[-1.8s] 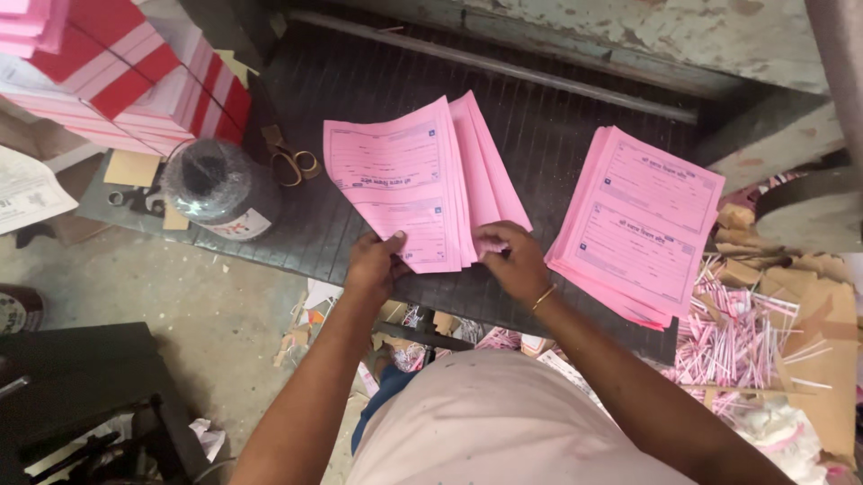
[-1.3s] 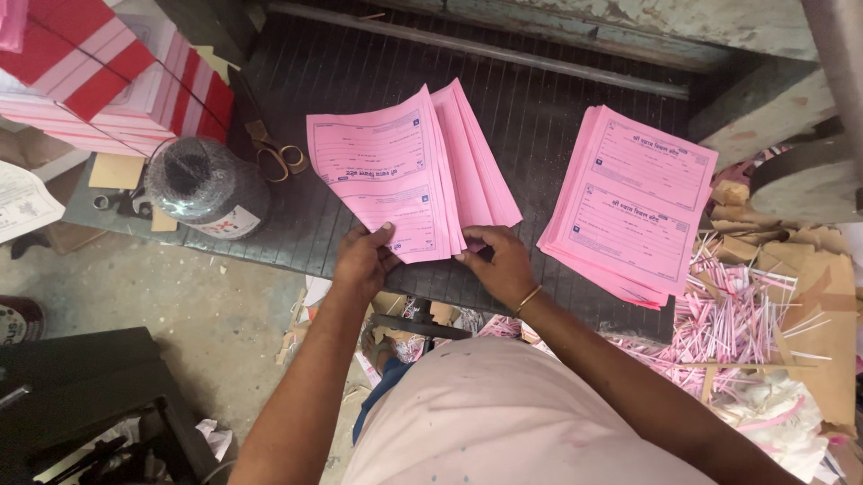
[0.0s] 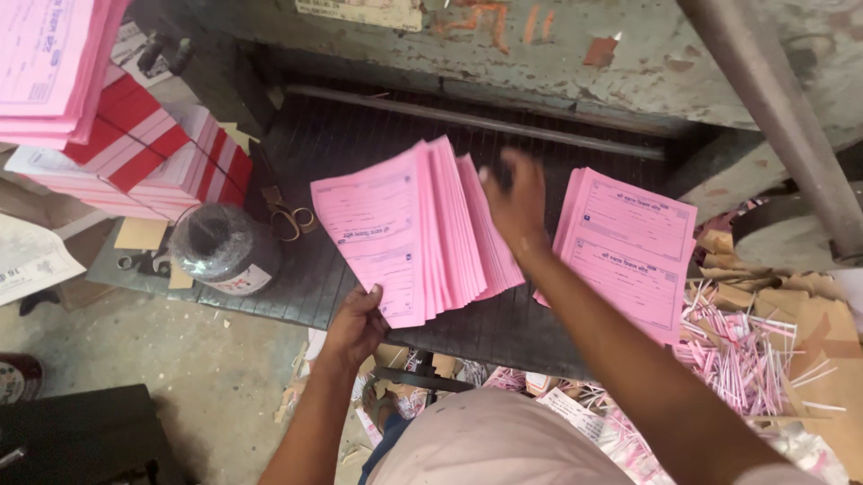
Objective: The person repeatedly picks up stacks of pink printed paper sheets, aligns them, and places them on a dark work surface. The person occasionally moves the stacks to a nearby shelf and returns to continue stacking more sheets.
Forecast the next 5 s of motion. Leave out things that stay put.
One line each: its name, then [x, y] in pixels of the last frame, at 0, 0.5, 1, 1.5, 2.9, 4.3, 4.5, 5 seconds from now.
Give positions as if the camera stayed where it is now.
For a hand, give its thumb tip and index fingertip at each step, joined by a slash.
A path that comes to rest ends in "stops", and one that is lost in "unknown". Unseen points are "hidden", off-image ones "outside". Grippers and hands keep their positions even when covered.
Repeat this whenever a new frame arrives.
stack of pink printed forms: [405, 232] [415, 226] [401, 243] [438, 270] [459, 280] [437, 261] [438, 268] [437, 241]
left hand: [378, 281]/[391, 273] [382, 283]/[395, 276] [393, 299]/[387, 296] [406, 321]/[398, 316] [406, 298]/[401, 289] [341, 266]/[345, 259] [359, 267]/[338, 247] [375, 271]/[371, 263]
right hand: [480, 178]/[512, 151] [499, 231]/[484, 229] [429, 293]/[432, 256] [466, 200]/[478, 199] [503, 266]/[507, 258] [514, 224]/[510, 215] [512, 229]/[522, 211] [502, 242]/[509, 226]

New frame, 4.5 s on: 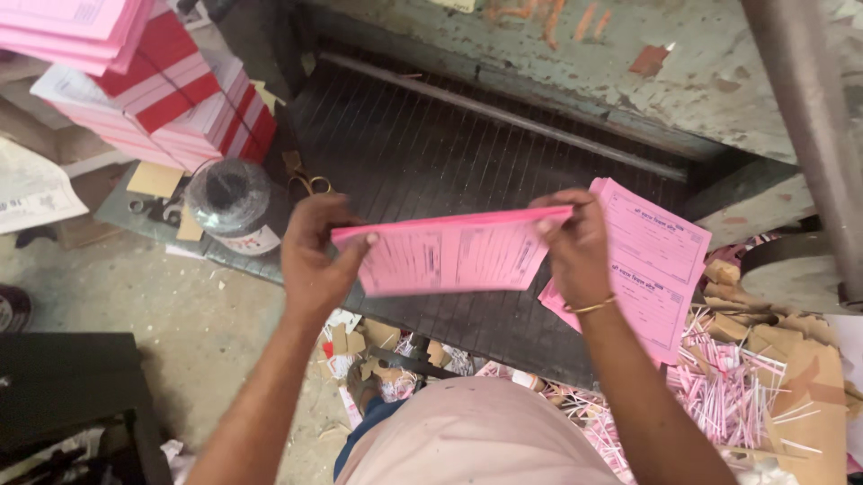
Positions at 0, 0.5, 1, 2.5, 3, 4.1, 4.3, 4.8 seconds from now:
stack of pink printed forms: [452, 249] [452, 225] [443, 226] [450, 208] [451, 227] stops
left hand: [375, 237]/[357, 214] [389, 244]/[384, 236] [378, 239]/[377, 222] [392, 275]/[380, 242] [491, 322]/[487, 268] [481, 283]/[481, 245] stops
right hand: [529, 223]/[541, 206] [515, 235]/[523, 221] [511, 240]/[531, 229] [499, 282]/[495, 274] [499, 285]/[503, 292] [482, 267]/[487, 282] [483, 266]/[490, 277] [482, 268]/[483, 278]

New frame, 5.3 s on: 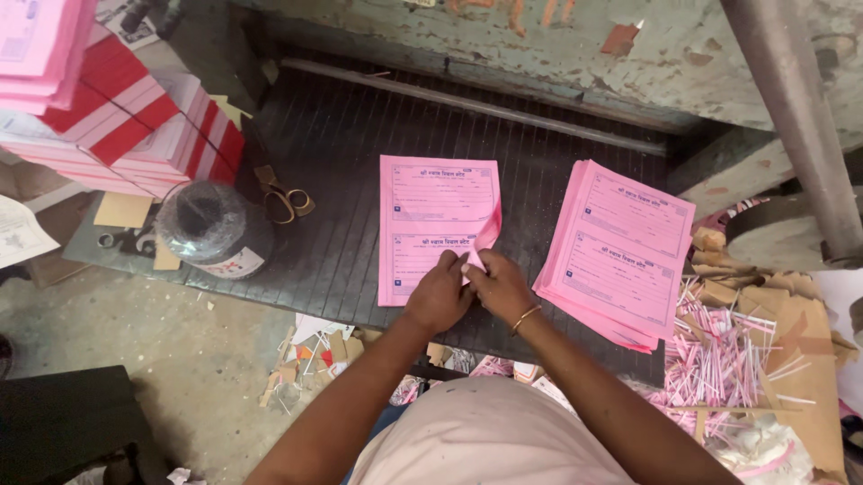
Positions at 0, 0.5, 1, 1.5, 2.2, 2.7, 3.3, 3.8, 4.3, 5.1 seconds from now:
stack of pink printed forms: [438, 228] [382, 254] [372, 281] [368, 276] [380, 266] [403, 204] [405, 256] [414, 291] [377, 268] [431, 274]
left hand: [468, 290]/[465, 255] [262, 257]/[354, 255] [350, 272]/[323, 280] [334, 314]/[331, 327] [353, 296]/[361, 275] [378, 270]/[382, 265] [404, 302]/[401, 301] [393, 331]/[387, 328] [379, 319]/[380, 314] [375, 308]/[349, 288]
right hand: [466, 271]/[471, 277] [465, 325]/[472, 318] [472, 336]/[471, 331] [369, 342]/[363, 285] [398, 258]/[389, 277] [579, 232]/[567, 236] [469, 282]/[462, 265] [442, 219]/[441, 201] [492, 249]/[488, 248] [500, 275]/[502, 262]

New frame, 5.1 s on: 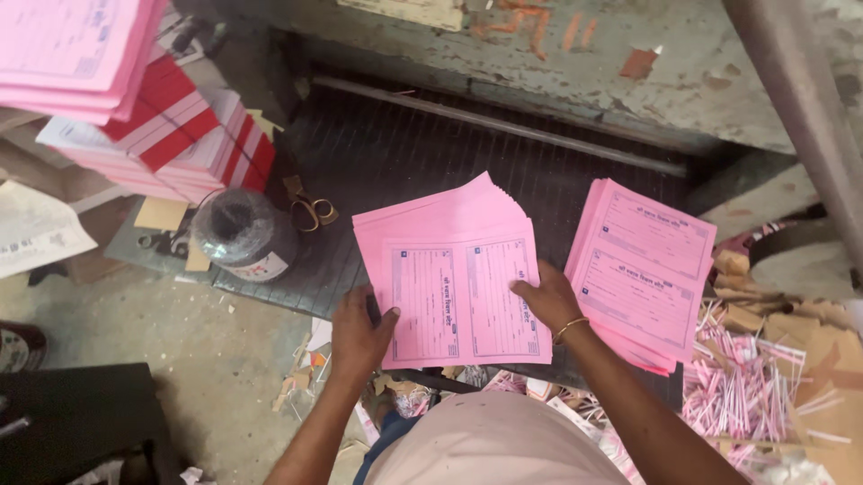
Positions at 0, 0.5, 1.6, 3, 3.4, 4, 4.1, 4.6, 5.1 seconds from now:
stack of pink printed forms: [452, 280] [447, 308] [468, 242] outside [30, 12] hidden hidden hidden hidden
stack of pink printed forms: [645, 269] [645, 269] [645, 269] [645, 269] [645, 269] [645, 269] [645, 269] [625, 256] [533, 300]
left hand: [396, 310]/[372, 290] [389, 325]/[379, 313] [373, 283]/[372, 253] outside outside [253, 170]/[206, 142] [320, 208]/[293, 179] [472, 312]/[469, 290] [460, 304]/[451, 290]
right hand: [519, 285]/[522, 273] [512, 294]/[507, 285] [521, 268]/[521, 251] [503, 238]/[500, 228] [567, 256]/[563, 250] [576, 325]/[586, 277] [585, 341]/[586, 284] [600, 306]/[575, 275] [501, 292]/[503, 265]

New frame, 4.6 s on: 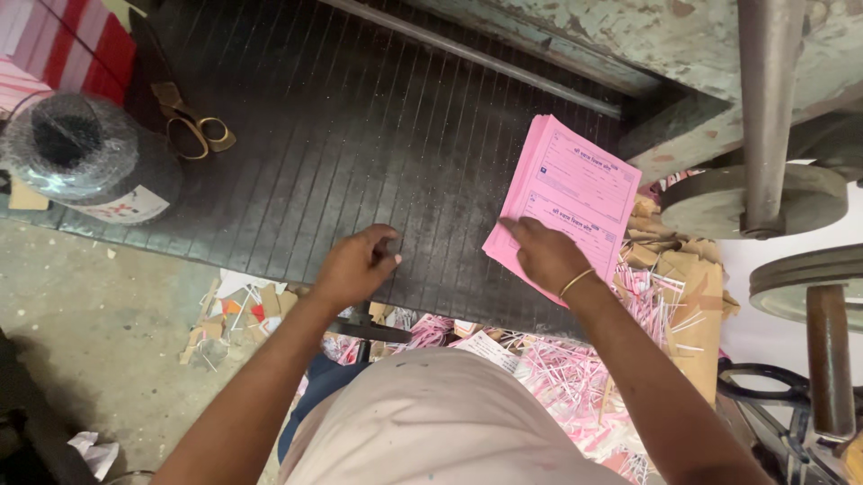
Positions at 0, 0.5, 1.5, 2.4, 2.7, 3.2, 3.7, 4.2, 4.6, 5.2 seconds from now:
stack of pink printed forms: [569, 205] [478, 257] [384, 230] [377, 261] [355, 276] [345, 258] [327, 268] [377, 277] [388, 276] [340, 326]
left hand: [396, 259]/[393, 234] [382, 250]/[373, 234] [296, 214]/[290, 196] [306, 254]/[298, 237] [360, 246]/[365, 200] [340, 224]/[355, 178] [332, 209]/[331, 146] [328, 231]/[311, 218] [328, 238]/[314, 227] [353, 223]/[346, 195]
right hand: [524, 250]/[503, 218] [428, 237]/[430, 208] [461, 206]/[457, 193] [401, 204]/[401, 163] [422, 223]/[422, 220] [417, 231]/[413, 228] [420, 232]/[414, 233] [407, 202]/[404, 175] [390, 217]/[384, 178] [407, 209]/[401, 191]

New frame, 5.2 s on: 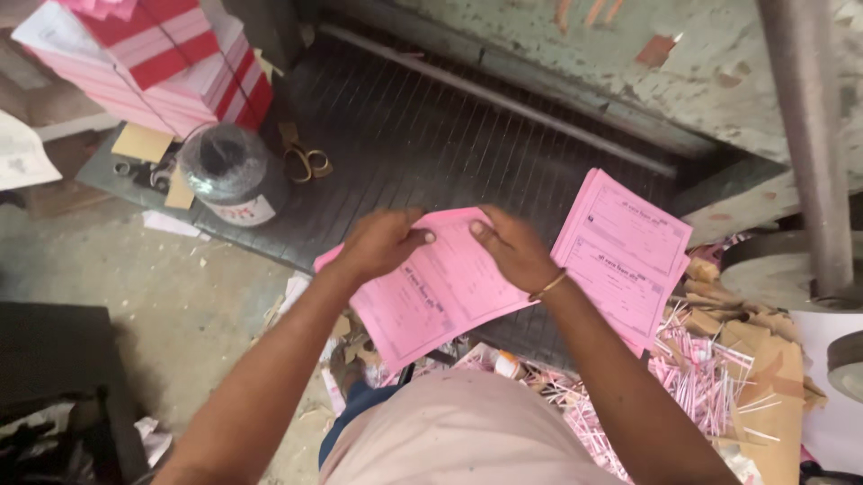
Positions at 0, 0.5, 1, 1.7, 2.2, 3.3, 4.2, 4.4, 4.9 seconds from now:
stack of pink printed forms: [431, 283] [485, 196] [474, 208] [458, 213] stops
left hand: [427, 240]/[424, 216] [416, 204]/[418, 187] [414, 221]/[410, 192] [472, 284]/[480, 255] [501, 293]/[499, 246] [492, 264]/[489, 229] [482, 264]/[481, 226] [485, 269]/[484, 226] [488, 276]/[481, 226]
right hand: [475, 233]/[471, 218] [529, 208]/[523, 193] [500, 242]/[502, 230] [500, 273]/[517, 263] [499, 275]/[518, 275] [488, 249]/[498, 264] [488, 249]/[498, 260] [489, 247]/[494, 259] [479, 248]/[485, 256]

